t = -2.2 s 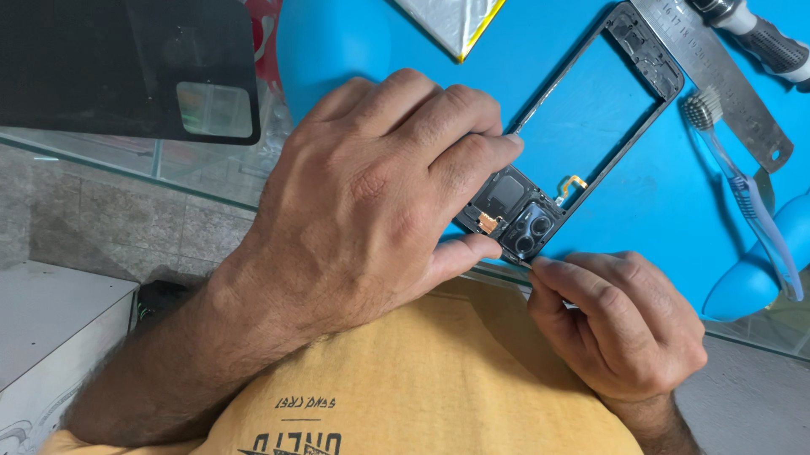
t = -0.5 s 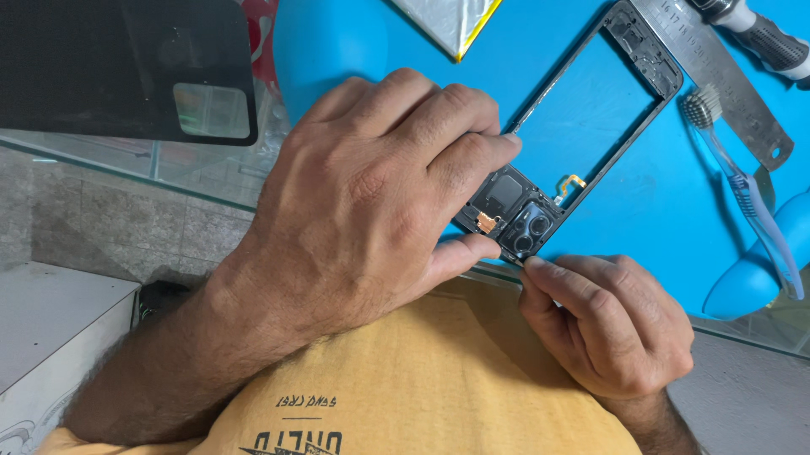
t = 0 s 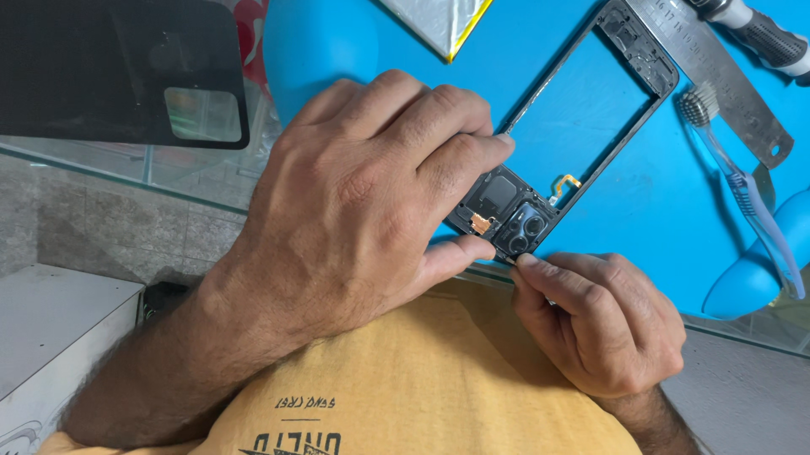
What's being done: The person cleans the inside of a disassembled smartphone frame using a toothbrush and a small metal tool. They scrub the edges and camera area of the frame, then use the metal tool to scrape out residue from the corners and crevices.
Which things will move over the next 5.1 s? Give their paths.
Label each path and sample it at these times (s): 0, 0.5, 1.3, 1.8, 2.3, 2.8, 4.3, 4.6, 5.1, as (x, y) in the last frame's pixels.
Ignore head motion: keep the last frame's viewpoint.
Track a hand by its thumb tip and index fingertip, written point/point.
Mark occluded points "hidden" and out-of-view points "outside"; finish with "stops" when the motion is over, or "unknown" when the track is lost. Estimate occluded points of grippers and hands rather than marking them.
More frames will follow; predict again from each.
black smartphone frame: (563, 130) (562, 131) (569, 130) (600, 130) (589, 138) (595, 138) (580, 135) (580, 135) (585, 130)
small metal screwdriver bit: (513, 263) (512, 261) (533, 265) (564, 280) (584, 267) (578, 266) (542, 277) (528, 270) (520, 262)
left hand: (491, 251)/(500, 138) (490, 253)/(499, 140) (491, 262)/(506, 142) (572, 260)/(538, 260) (593, 265)/(536, 273) (557, 239)/(508, 256) (210, 299)/(186, 253) (468, 292)/(484, 187) (501, 247)/(511, 132)
right hand: (521, 264)/(533, 270) (516, 261)/(533, 268) (542, 261)/(556, 271) (588, 274)/(595, 280) (594, 268)/(607, 261) (589, 262)/(601, 266) (557, 277)/(560, 284) (538, 272)/(546, 274) (528, 276)/(540, 269)

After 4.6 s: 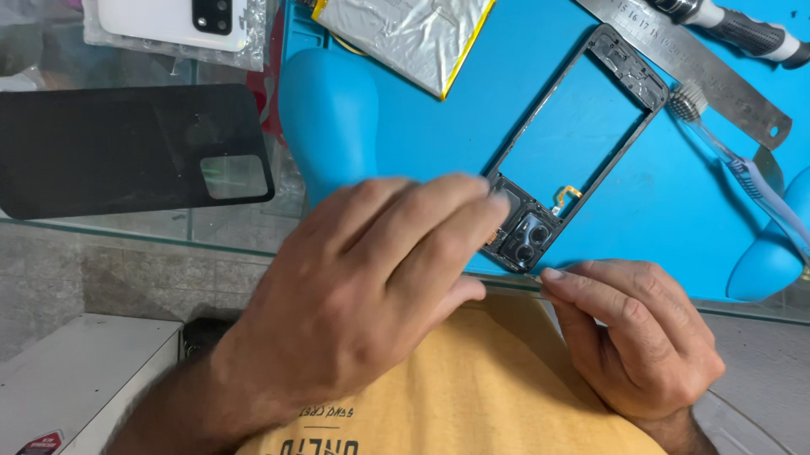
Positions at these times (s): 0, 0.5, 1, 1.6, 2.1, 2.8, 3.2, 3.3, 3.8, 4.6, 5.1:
black smartphone frame: (567, 148) (572, 144) (570, 144) (567, 147) (566, 148) (563, 147) (571, 149) (571, 149) (571, 149) (554, 137) (550, 139)
small metal screwdriver bit: (538, 278) (530, 271) (523, 270) (523, 271) (523, 273) (515, 267) (539, 292) (536, 289) (523, 276) (508, 262) (507, 262)
left hand: (484, 306)/(482, 212) (509, 259)/(502, 157) (504, 263)/(497, 158) (504, 267)/(495, 158) (503, 268)/(494, 161) (504, 257)/(492, 160) (517, 283)/(530, 241) (521, 320)/(540, 295) (515, 304)/(471, 235) (504, 243)/(485, 175) (504, 245)/(483, 175)
right hand: (548, 279)/(555, 280) (538, 283)/(549, 276) (535, 279)/(542, 276) (535, 273)/(541, 275) (535, 279)/(539, 278) (534, 270)/(538, 276) (541, 298)/(563, 302) (529, 327)/(548, 317) (532, 279)/(546, 286) (518, 264)/(523, 269) (516, 266)/(522, 268)

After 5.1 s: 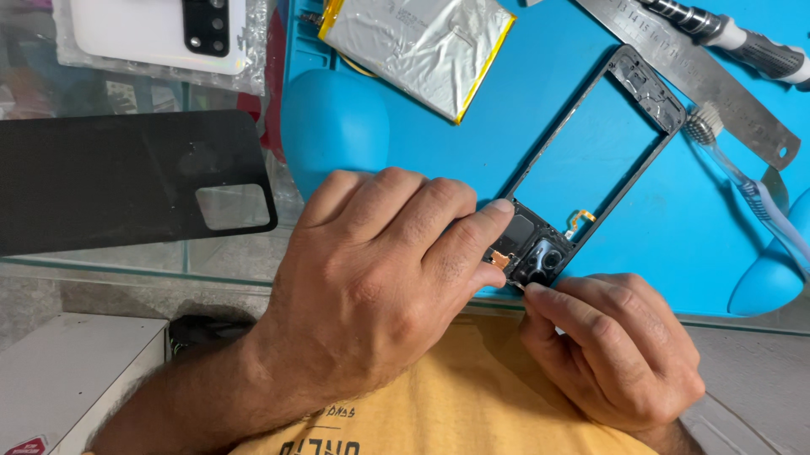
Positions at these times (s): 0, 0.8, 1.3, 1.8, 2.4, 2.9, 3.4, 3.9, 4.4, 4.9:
left hand: (522, 274)/(504, 204) (522, 272)/(502, 204) (521, 271)/(501, 204) (522, 266)/(500, 205) (518, 274)/(498, 205) (514, 278)/(496, 207) (516, 274)/(495, 208) (509, 249)/(496, 204) (506, 244)/(494, 204) (504, 244)/(494, 203)
right hand: (531, 292)/(537, 295) (532, 291)/(538, 295) (536, 286)/(539, 295) (535, 287)/(539, 295) (522, 291)/(534, 292) (531, 285)/(532, 291) (532, 286)/(533, 294) (519, 293)/(529, 293) (517, 290)/(525, 292) (516, 283)/(524, 291)

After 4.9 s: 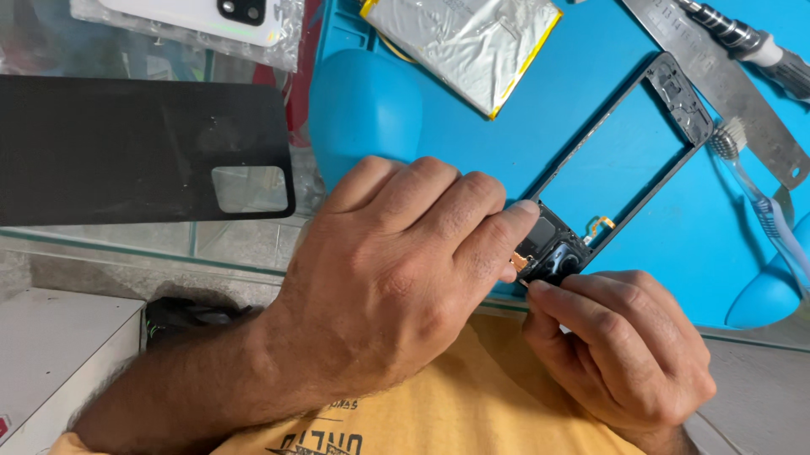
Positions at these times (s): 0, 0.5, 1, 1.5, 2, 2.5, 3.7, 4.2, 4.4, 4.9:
black smartphone frame: (600, 173) (595, 171) (593, 173) (597, 175) (622, 175) (710, 205) (608, 221) (577, 204) (576, 205) (569, 203)
small metal screwdriver bit: (526, 284) (523, 282) (522, 285) (525, 285) (626, 287) (684, 286) (685, 290) (649, 267) (642, 264) (713, 246)
left hand: (531, 244)/(525, 201) (527, 242)/(520, 203) (525, 241)/(521, 203) (530, 249)/(525, 202) (528, 281)/(537, 209) (620, 325)/(615, 326) (608, 306)/(701, 233) (581, 309)/(677, 220) (584, 309)/(669, 219) (584, 305)/(667, 211)
right hand: (534, 285)/(541, 293) (537, 278)/(541, 292) (538, 278)/(536, 291) (537, 279)/(537, 292) (640, 269)/(651, 291) (687, 288)/(705, 287) (700, 290)/(708, 293) (676, 263)/(673, 275) (669, 263)/(666, 270) (767, 249)/(768, 236)

